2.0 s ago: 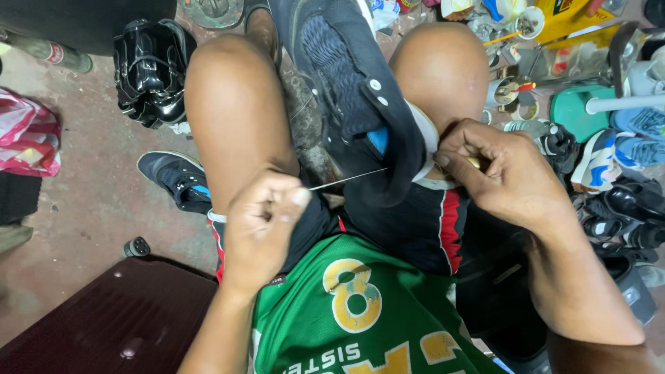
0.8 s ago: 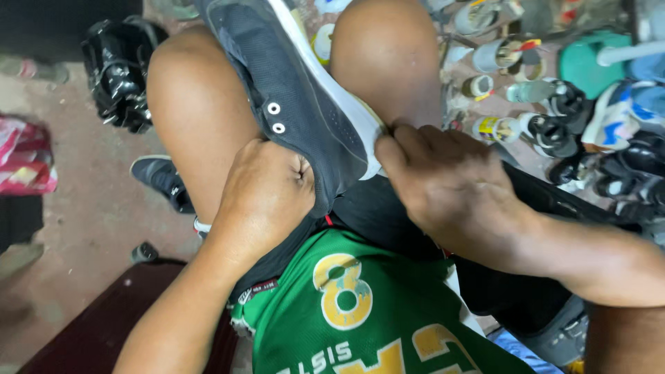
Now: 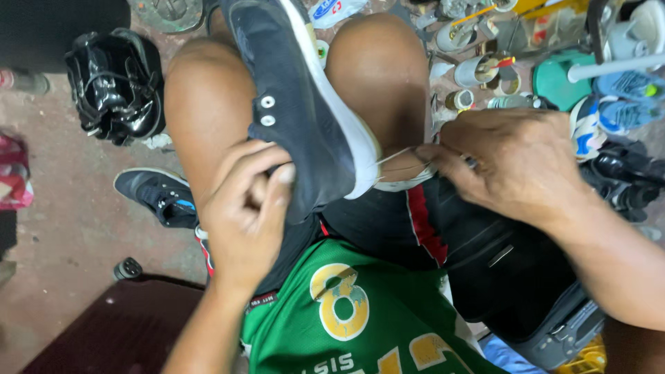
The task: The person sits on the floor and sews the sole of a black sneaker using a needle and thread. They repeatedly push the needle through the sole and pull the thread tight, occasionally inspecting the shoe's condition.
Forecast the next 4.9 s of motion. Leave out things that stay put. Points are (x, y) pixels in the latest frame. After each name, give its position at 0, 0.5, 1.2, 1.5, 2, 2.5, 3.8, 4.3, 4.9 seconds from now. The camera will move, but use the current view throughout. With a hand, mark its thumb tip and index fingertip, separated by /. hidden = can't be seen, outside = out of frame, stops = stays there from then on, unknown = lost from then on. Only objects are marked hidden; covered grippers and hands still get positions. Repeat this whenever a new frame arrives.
black sneaker with white sole: (299, 104) (301, 86) (295, 95) (289, 96) (283, 98) (296, 104) (284, 104) (285, 104) (300, 107)
stitching awl needle: (462, 159) (442, 176) (417, 196) (429, 127) (434, 157) (440, 193) (377, 184) (408, 202) (408, 192)
white thread: (393, 157) (383, 162) (363, 201) (371, 167) (357, 189) (283, 184) (263, 188) (331, 189) (439, 156)
left hand: (281, 177)/(281, 163) (377, 173)/(374, 157) (374, 210)/(369, 129) (381, 228)/(344, 111) (379, 214)/(331, 94) (239, 185)/(248, 172) (135, 204)/(96, 186) (319, 192)/(304, 179) (250, 187)/(258, 173)
right hand: (428, 154)/(450, 150) (396, 172)/(424, 161) (391, 209)/(393, 195) (430, 135)/(433, 128) (425, 176)/(412, 152) (446, 211)/(433, 156) (334, 197)/(354, 144) (400, 231)/(392, 149) (567, 88)/(552, 101)

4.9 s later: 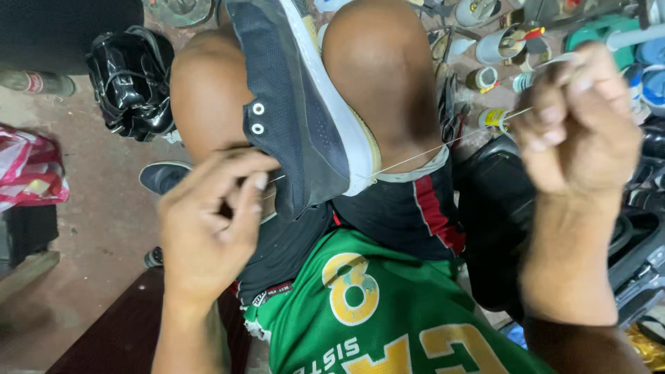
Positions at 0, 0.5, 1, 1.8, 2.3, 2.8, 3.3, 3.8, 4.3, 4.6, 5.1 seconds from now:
black sneaker with white sole: (299, 104) (301, 104) (305, 102) (269, 76) (279, 94) (293, 98) (285, 98) (279, 105) (269, 96) (264, 96) (289, 106)
stitching awl needle: (412, 183) (414, 175) (438, 162) (358, 133) (371, 150) (383, 167) (395, 183) (364, 172) (341, 158) (364, 155) (402, 150)
white thread: (442, 148) (387, 166) (405, 168) (225, 198) (218, 202) (373, 194) (373, 194) (373, 194) (373, 194) (373, 194) (242, 189)
left hand: (256, 181)/(262, 168) (290, 179)/(281, 187) (294, 167)/(271, 184) (314, 170)/(317, 158) (305, 171)/(291, 186) (324, 176)/(304, 187) (321, 178)/(297, 186) (323, 180)/(300, 194) (317, 162)/(310, 171) (317, 160)/(306, 173) (198, 222)/(176, 206)
right hand: (576, 75)/(560, 89) (391, 203)/(404, 161) (441, 157)/(435, 167) (333, 129)/(353, 140) (348, 114)/(357, 129) (517, 99)/(490, 94) (396, 186)/(371, 163) (392, 191)/(369, 168) (368, 166)/(363, 163) (347, 162)/(351, 158) (379, 155)/(388, 143)

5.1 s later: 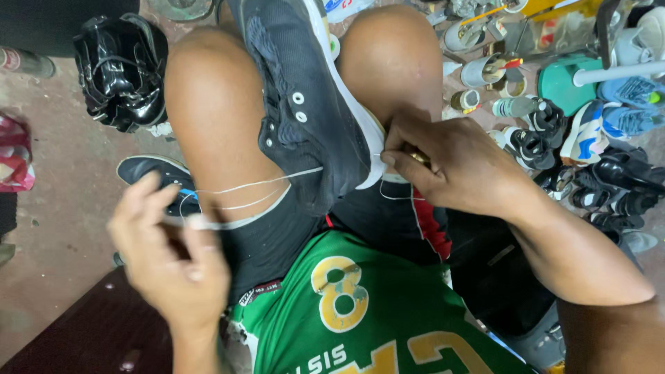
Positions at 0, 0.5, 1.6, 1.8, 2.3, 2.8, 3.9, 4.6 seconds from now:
black sneaker with white sole: (317, 104) (311, 104) (302, 99) (308, 103) (308, 96) (323, 76) (306, 91) (322, 92)
stitching awl needle: (414, 157) (414, 158) hidden hidden (446, 152) hidden hidden (433, 188)
white thread: (255, 184) (276, 201) (209, 198) (207, 198) (387, 158) (392, 192) (403, 138) (422, 98)
left hand: (206, 214)/(185, 195) (206, 212)/(226, 215) (300, 179)/(293, 187) (300, 177)/(286, 193) (279, 169)/(280, 154) (382, 172)/(381, 160) (395, 229)/(367, 108) (303, 185)/(298, 155)
right hand: (391, 160)/(400, 149) (389, 164)/(394, 156) (401, 183)/(382, 150) (381, 178)/(387, 158) (421, 154)/(455, 145) (401, 185)/(439, 172) (489, 72)/(499, 66) (445, 186)/(424, 154)

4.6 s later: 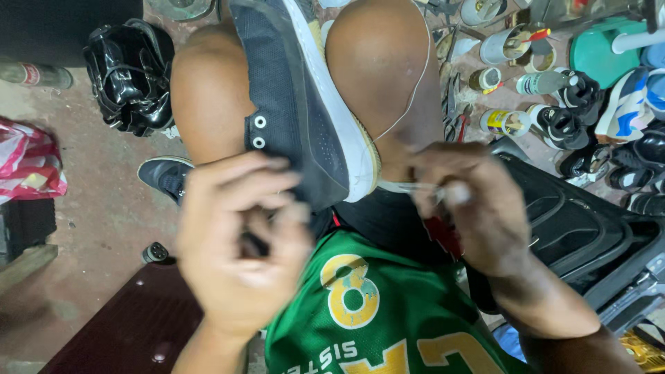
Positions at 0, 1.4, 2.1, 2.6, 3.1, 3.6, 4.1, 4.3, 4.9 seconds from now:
black sneaker with white sole: (303, 104) (294, 108) (297, 112) (298, 110) (280, 107) (277, 98) (291, 110) stops
stitching awl needle: (431, 191) (385, 176) (396, 163) (444, 168) (352, 160) (354, 138) (411, 175) (434, 189) (369, 178)
white thread: (410, 102) (403, 94) (395, 76) (396, 175) (215, 200) (210, 199) (351, 116) stops
left hand: (292, 199)/(282, 171) (289, 185)/(277, 192) (285, 184)/(256, 200) (289, 193)/(274, 200) (307, 190)/(308, 189) (297, 190)/(287, 200) (322, 195)/(275, 213) (322, 192)/(279, 214) (322, 193)/(284, 213)
right hand: (444, 188)/(420, 156) (344, 196)/(359, 152) (367, 204)/(369, 111) (418, 177)/(418, 184) (324, 153)/(348, 167) (323, 130)/(345, 145) (508, 87)/(483, 103) (416, 180)/(403, 160) (395, 192)/(371, 171)

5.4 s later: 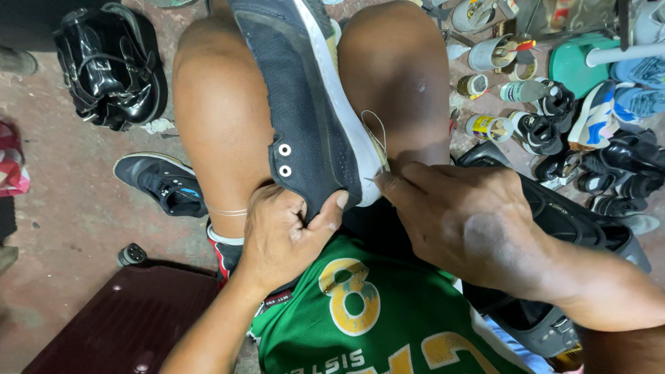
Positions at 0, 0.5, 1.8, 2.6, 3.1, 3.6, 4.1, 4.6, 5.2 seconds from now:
black sneaker with white sole: (310, 114) (304, 105) (320, 122) (309, 113) (314, 110) (328, 110) (332, 106) (336, 115) (330, 119)
stitching awl needle: (374, 180) hidden (414, 176) (423, 174) (430, 173) (423, 164) (415, 154) (495, 185) (384, 203)
white thread: (375, 125) (375, 125) (324, 187) (374, 130) (402, 174) (400, 179) (399, 175) (426, 204) (392, 225)
left hand: (343, 200)/(315, 221) (338, 184)/(313, 203) (314, 188)/(308, 183) (307, 202)/(311, 201) (315, 199)/(316, 196) (389, 228)/(383, 211) (368, 217)/(372, 188) (361, 220)/(380, 164) (407, 249)/(381, 137)
right hand: (409, 207)/(384, 179) (370, 178)/(367, 170) (396, 177)/(397, 168) (403, 195)/(394, 185) (401, 192)/(446, 170) (428, 185)/(470, 183) (415, 160)/(398, 136) (480, 201)/(477, 199) (384, 209)/(389, 201)

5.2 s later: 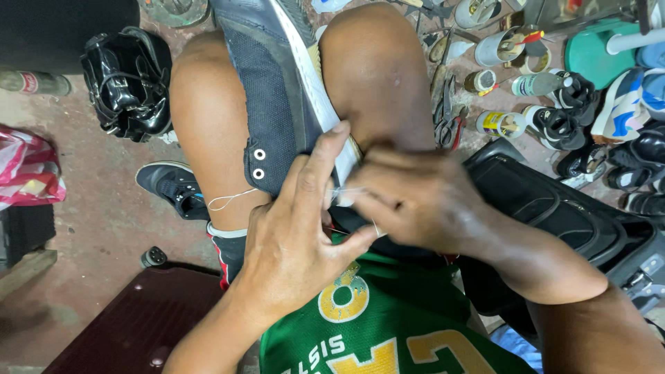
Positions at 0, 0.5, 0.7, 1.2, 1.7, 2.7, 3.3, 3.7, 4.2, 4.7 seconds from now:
black sneaker with white sole: (286, 109) (281, 110) (285, 112) (292, 115) (295, 110) (296, 122) (293, 121) (280, 82) (281, 105) (264, 111)
stitching awl needle: (351, 191) (366, 192) (372, 192) (386, 193) (376, 187) (412, 187) (358, 181) hidden hidden hidden
white thread: (359, 213) (379, 132) (384, 133) (395, 117) (215, 207) (374, 175) (210, 210) (201, 204) (379, 154) hidden
left hand: (376, 237)/(335, 124) (380, 230)/(324, 116) (375, 233)/(328, 129) (284, 205)/(283, 198) (137, 203)/(132, 234) (286, 198)/(249, 224) (304, 201)/(297, 206) (295, 195)/(286, 201) (317, 213)/(291, 205) (276, 278)/(271, 255)
right hand: (353, 197)/(355, 189) (465, 151)/(452, 132) (400, 206)/(390, 183) (351, 233)/(368, 163) (334, 210)/(354, 155) (398, 193)/(404, 185) (332, 177)/(349, 187) (322, 149)/(338, 164) (410, 134)/(411, 148) (461, 174)/(419, 156)

